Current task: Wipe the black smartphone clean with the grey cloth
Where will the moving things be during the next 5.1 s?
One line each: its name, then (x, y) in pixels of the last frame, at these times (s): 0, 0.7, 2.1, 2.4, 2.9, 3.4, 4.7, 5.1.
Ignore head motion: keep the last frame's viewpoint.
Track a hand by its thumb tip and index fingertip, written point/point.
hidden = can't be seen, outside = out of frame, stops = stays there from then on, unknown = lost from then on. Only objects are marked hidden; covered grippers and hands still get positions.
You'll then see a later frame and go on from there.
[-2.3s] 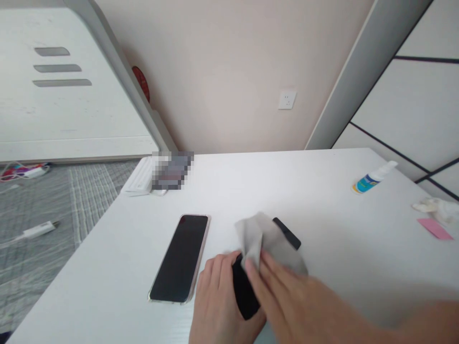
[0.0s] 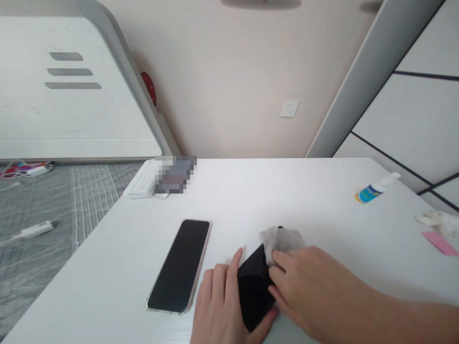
black smartphone without case: (261, 275) (266, 271) (269, 255) (269, 265) (270, 257) stops
grey cloth: (281, 243) (274, 225) (251, 280) (253, 252) (255, 267) (263, 288) (256, 268) (253, 267)
left hand: (260, 300)/(239, 252) (261, 302)/(236, 252) (264, 309)/(232, 246) (269, 313)/(234, 246) (258, 309)/(234, 247) (262, 311)/(232, 246) stops
right hand: (269, 292)/(274, 293) (273, 250)/(266, 250) (258, 287)/(253, 283) (257, 261)/(256, 257) (253, 290)/(252, 286) (265, 295)/(265, 288) (252, 280)/(250, 280) (251, 278)/(252, 278)

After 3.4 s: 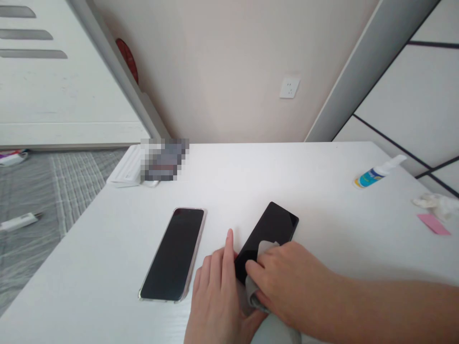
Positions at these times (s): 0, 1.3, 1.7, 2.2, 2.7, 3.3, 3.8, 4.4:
black smartphone without case: (265, 245) (267, 244) (267, 244) (267, 236) (264, 248) stops
grey cloth: (260, 273) (253, 254) (249, 254) (249, 279) (267, 237) (267, 221) (248, 255) (244, 249)
right hand: (262, 280)/(261, 273) (249, 266)/(247, 267) (248, 265)/(249, 265) (241, 277)/(249, 268) (267, 228)/(270, 233) (268, 226)/(267, 230) (249, 252)/(257, 256) (241, 256)/(253, 251)

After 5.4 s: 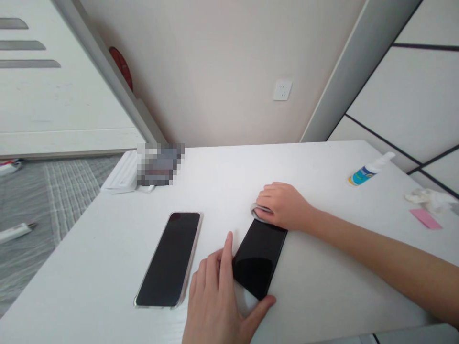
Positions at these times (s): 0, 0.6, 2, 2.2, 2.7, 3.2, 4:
black smartphone without case: (263, 248) (263, 243) (260, 243) (263, 249) (268, 262) (263, 248) (255, 248)
grey cloth: (260, 212) (244, 302) (250, 292) (270, 211) (268, 227) (251, 264) (245, 280)
left hand: (259, 287)/(228, 236) (260, 293)/(231, 237) (260, 292)/(228, 236) (258, 285)/(230, 238) (229, 286)/(245, 260) (243, 288)/(249, 286) (244, 281)/(244, 296)
right hand: (252, 214)/(263, 220) (242, 277)/(257, 269) (258, 278)/(259, 275) (268, 210)/(278, 218) (270, 223)/(285, 235) (248, 257)/(264, 259) (252, 261)/(267, 259)

